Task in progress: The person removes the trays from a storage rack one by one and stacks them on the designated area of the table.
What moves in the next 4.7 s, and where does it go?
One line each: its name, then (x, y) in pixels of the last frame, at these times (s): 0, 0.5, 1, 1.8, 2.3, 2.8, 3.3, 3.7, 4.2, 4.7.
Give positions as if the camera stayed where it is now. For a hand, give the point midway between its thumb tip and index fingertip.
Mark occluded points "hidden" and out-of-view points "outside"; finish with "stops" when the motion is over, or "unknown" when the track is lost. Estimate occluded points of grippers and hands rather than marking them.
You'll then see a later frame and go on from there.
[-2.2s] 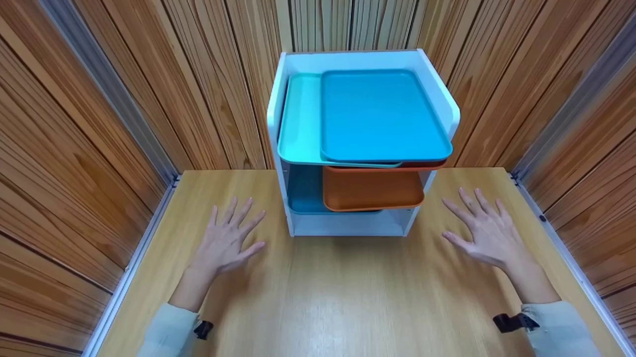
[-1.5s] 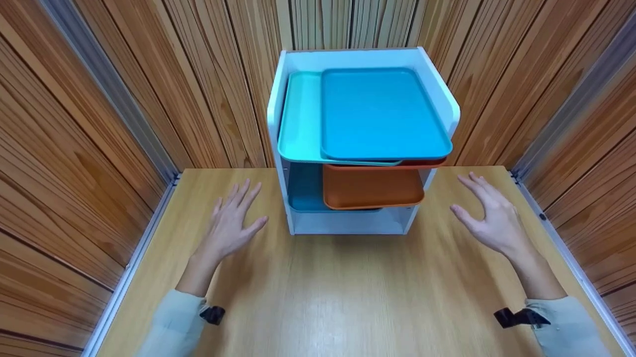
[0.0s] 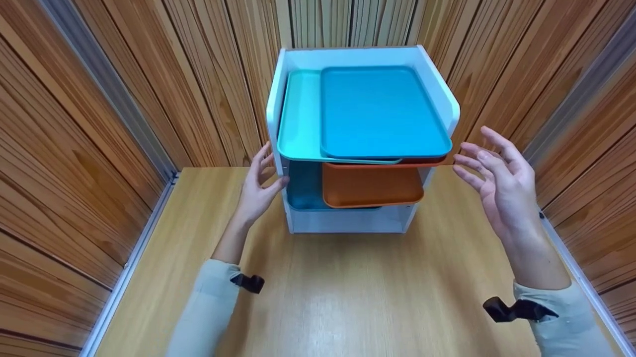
blue plastic tray: (380, 108) (380, 108) (380, 108) (381, 108) (382, 109) (379, 124) (379, 126) (379, 125) (381, 132) (383, 141)
right hand: (484, 140) (475, 136) (452, 135) (447, 133) (454, 127) (472, 137) (464, 151) (454, 158) (457, 161) (481, 156)

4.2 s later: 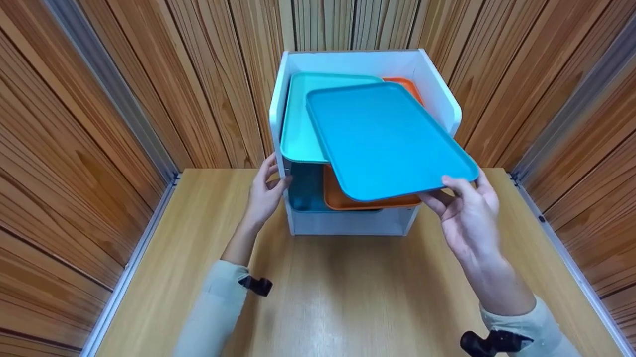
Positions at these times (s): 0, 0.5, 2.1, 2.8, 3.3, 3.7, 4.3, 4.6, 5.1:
blue plastic tray: (383, 135) (384, 144) hidden (397, 200) (394, 216) (393, 231) (384, 258) (383, 261) (378, 268)
right hand: (458, 163) (482, 159) unknown

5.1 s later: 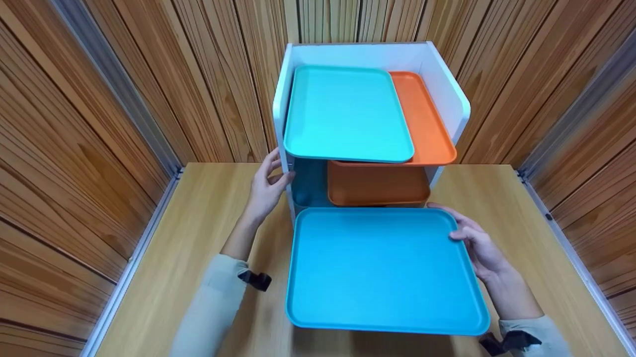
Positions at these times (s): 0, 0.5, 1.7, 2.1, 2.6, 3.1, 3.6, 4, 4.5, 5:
blue plastic tray: (383, 265) (374, 272) (358, 275) (354, 274) stops
right hand: (445, 219) (434, 229) (412, 238) (407, 237) (408, 239) (410, 242) (413, 238) (418, 233) (420, 220) (428, 205)

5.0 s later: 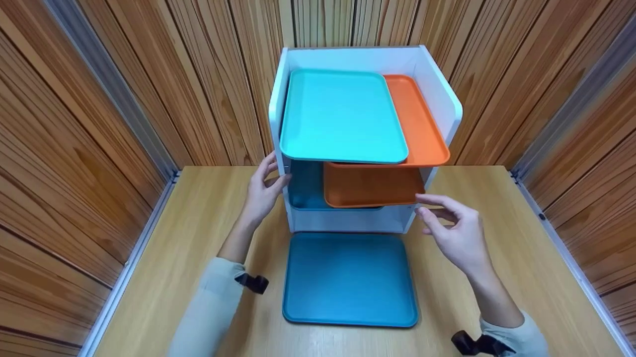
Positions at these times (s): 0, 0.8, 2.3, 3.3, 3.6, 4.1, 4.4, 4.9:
mint green plastic tray: (341, 113) (341, 113) (346, 112) (359, 115) (362, 116) (366, 122) (366, 123) (366, 127)
right hand: (423, 205) (416, 168) (390, 160) (419, 147) (426, 142) (441, 137) (447, 137) (449, 144)

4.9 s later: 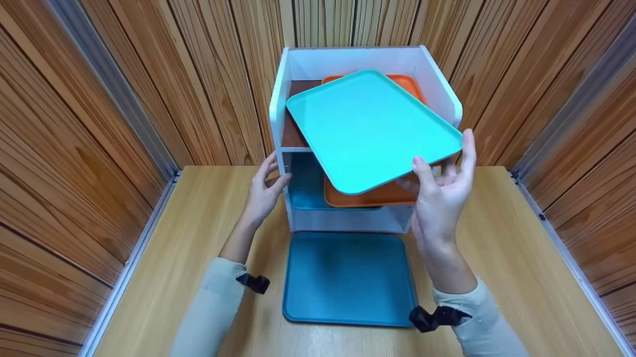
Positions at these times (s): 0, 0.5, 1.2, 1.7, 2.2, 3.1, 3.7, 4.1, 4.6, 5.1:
mint green plastic tray: (367, 127) (376, 134) (379, 146) (385, 156) (388, 162) (393, 169) (392, 204) (394, 221) (392, 236) (386, 247)
right hand: (449, 144) (465, 151) (478, 160) (488, 168) (493, 168) (493, 159) (487, 172) (486, 183) (476, 194) (465, 204)

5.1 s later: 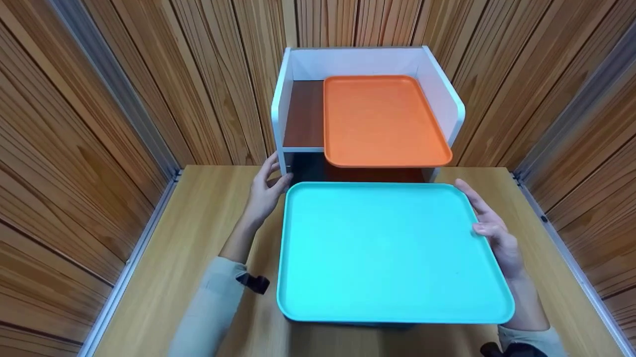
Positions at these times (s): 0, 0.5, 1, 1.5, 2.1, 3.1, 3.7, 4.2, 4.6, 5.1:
mint green plastic tray: (388, 248) (383, 252) (378, 271) (372, 279) (368, 276) (354, 272) (354, 274) (351, 276) stops
right hand: (467, 205) (461, 211) (448, 226) (438, 235) (433, 241) (415, 242) (414, 246) (409, 251) stops

